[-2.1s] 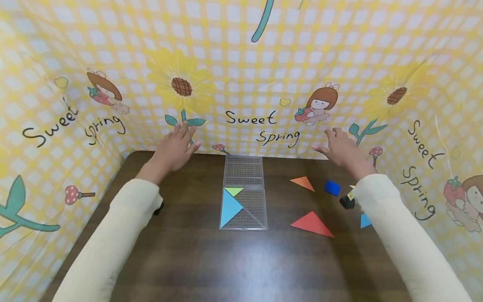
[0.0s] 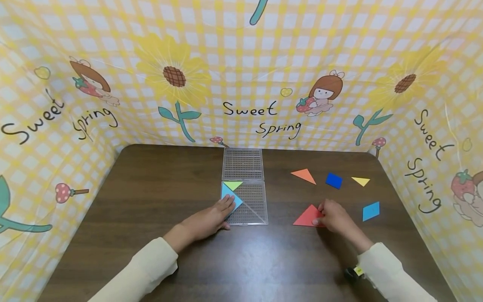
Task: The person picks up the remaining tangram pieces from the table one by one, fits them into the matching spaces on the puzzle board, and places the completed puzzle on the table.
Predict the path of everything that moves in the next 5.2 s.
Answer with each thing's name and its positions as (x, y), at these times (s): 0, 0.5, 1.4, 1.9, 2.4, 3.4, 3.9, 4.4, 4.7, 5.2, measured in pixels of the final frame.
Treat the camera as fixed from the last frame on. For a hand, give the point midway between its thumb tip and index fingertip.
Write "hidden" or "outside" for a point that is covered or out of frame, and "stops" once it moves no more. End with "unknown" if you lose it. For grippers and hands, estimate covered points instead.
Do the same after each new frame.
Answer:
large red triangle: (312, 217) (311, 219) (310, 209) (299, 197) (288, 193) (254, 204) (246, 214) stops
right hand: (307, 216) (307, 216) (306, 204) (297, 192) (284, 188) (251, 198) (243, 207) (240, 209) stops

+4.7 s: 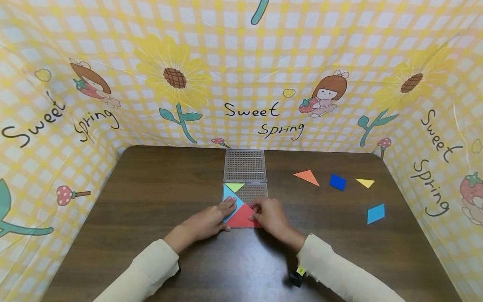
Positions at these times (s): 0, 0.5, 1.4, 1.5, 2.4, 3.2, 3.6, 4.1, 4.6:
right hand: (240, 211) (240, 212) (241, 212) (241, 212) (265, 201) (312, 195) (337, 202) (357, 211) (364, 212)

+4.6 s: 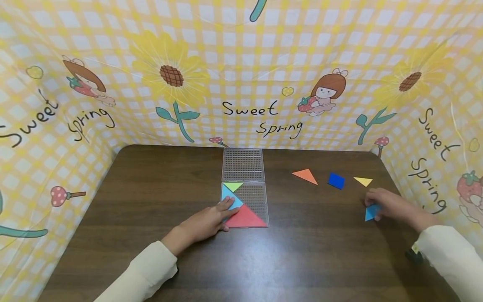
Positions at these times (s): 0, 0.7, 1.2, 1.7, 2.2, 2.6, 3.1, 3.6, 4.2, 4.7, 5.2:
light blue parallelogram: (372, 211) (364, 198) (348, 190) (337, 185) (326, 182) (318, 181) (310, 182) (304, 180) (294, 179) (283, 181) (273, 183)
right hand: (362, 211) (353, 195) (340, 189) (330, 184) (318, 179) (310, 178) (302, 179) (297, 176) (288, 175) (277, 176) (268, 179)

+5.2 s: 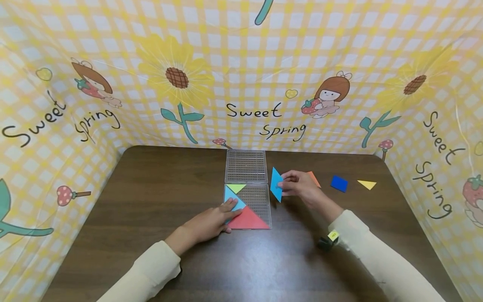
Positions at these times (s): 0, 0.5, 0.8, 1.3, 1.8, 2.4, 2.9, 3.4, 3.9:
light blue parallelogram: (276, 185) (269, 193) (265, 200) (263, 208) stops
right hand: (271, 181) (262, 188) (258, 196) (256, 204) stops

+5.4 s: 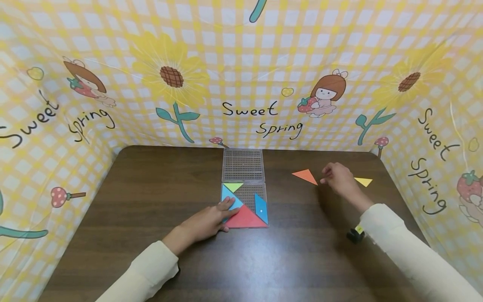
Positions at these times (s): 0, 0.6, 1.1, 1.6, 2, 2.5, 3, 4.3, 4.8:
dark blue square: hidden (335, 180) (334, 180) (335, 182) (335, 177) (329, 167) (316, 162) (291, 162) (281, 166)
right hand: (313, 176) (324, 176) (323, 178) (325, 175) (327, 171) (323, 162) (312, 158) (286, 158) (276, 159)

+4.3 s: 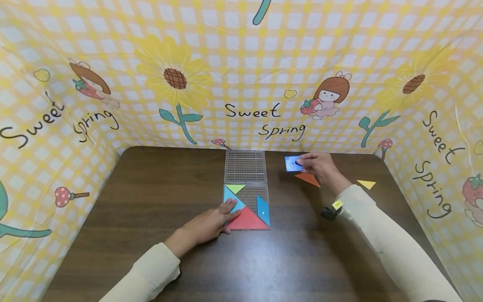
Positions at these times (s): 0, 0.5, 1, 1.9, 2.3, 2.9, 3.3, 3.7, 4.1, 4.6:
dark blue square: (294, 164) (283, 167) (272, 172) (254, 186) (249, 192) stops
right hand: (289, 160) (279, 161) (267, 167) (248, 177) (242, 183) (239, 186) stops

